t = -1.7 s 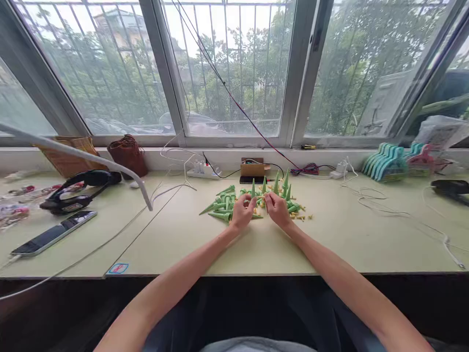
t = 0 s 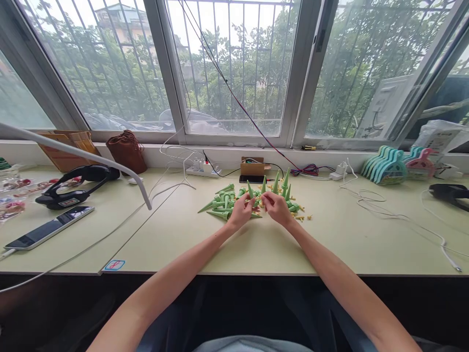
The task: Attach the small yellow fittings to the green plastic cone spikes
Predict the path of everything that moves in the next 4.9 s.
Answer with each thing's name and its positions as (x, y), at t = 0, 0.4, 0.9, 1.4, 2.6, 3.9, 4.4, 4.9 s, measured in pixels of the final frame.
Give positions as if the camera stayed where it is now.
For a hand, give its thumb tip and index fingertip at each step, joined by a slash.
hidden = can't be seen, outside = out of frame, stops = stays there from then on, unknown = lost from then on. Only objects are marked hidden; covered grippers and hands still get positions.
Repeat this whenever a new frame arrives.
right hand: (262, 197)/(262, 203) (263, 195)/(264, 202) (264, 193)/(265, 202) (262, 194)/(265, 203) (262, 196)/(263, 202) (262, 195)/(270, 207) (260, 196)/(263, 202) (258, 201)/(261, 208)

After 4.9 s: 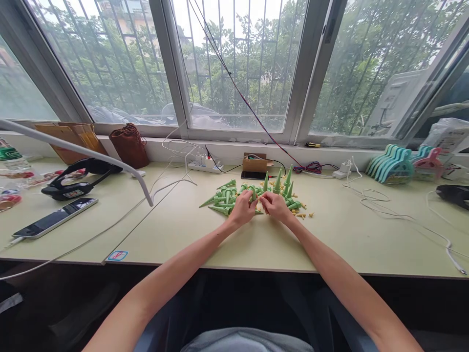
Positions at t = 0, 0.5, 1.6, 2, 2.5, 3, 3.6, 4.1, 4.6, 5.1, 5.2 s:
left hand: (256, 200)/(256, 202) (258, 202)/(259, 201) (260, 192)/(256, 196) (254, 187)/(253, 196) (251, 185)/(252, 205) (255, 187)/(253, 206) (261, 196)/(256, 203) (261, 202)/(261, 199) (256, 193)/(253, 193) stops

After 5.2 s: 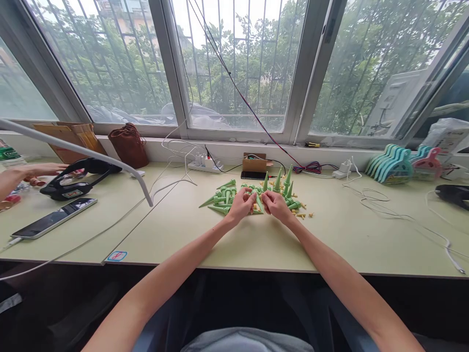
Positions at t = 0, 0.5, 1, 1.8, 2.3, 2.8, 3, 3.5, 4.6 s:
green plastic cone spike: (259, 201) (258, 196) (258, 191) (257, 198) (256, 194) (258, 192) (258, 193) (260, 198) (260, 199)
left hand: (259, 193)/(254, 194) (258, 199)/(258, 191) (259, 198)/(255, 188) (258, 191)/(256, 192) (259, 200)/(262, 190) (256, 194)/(256, 184) (254, 189)/(253, 190) (260, 192)/(255, 195) (261, 202)/(258, 190)

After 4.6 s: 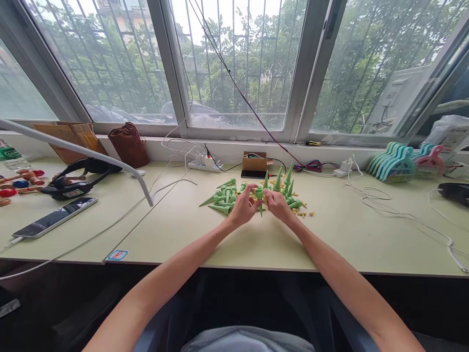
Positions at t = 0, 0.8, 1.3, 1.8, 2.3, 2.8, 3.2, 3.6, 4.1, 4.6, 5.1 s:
left hand: (262, 201)/(258, 189) (253, 186)/(256, 193) (258, 189)/(256, 194) (260, 192)/(258, 194) (263, 201)/(260, 192) (260, 193)/(256, 190) (258, 188)/(256, 195) (263, 194)/(256, 194) (265, 201)/(259, 194) (260, 190)/(257, 193) (256, 188)/(255, 195)

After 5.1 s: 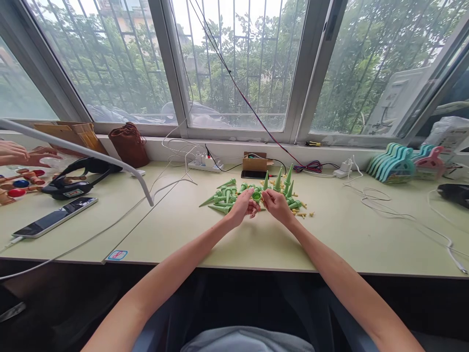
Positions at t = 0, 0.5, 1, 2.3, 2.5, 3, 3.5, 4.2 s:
left hand: (255, 188)/(255, 195) (264, 197)/(257, 191) (265, 200)/(255, 188) (258, 198)/(257, 192) (258, 192)/(254, 192) (259, 189)/(255, 195) (263, 201)/(260, 192) (258, 193)/(256, 189)

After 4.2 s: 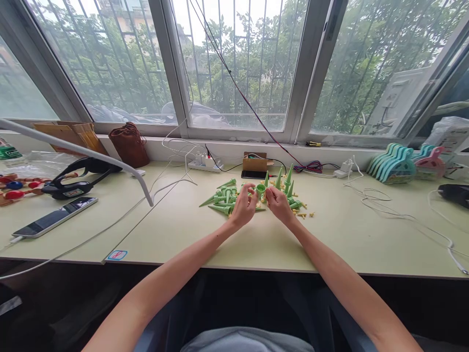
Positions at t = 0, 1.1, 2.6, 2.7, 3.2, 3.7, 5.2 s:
green plastic cone spike: (260, 190) (259, 200) (262, 192) (262, 192) (259, 197) (265, 207) (256, 194)

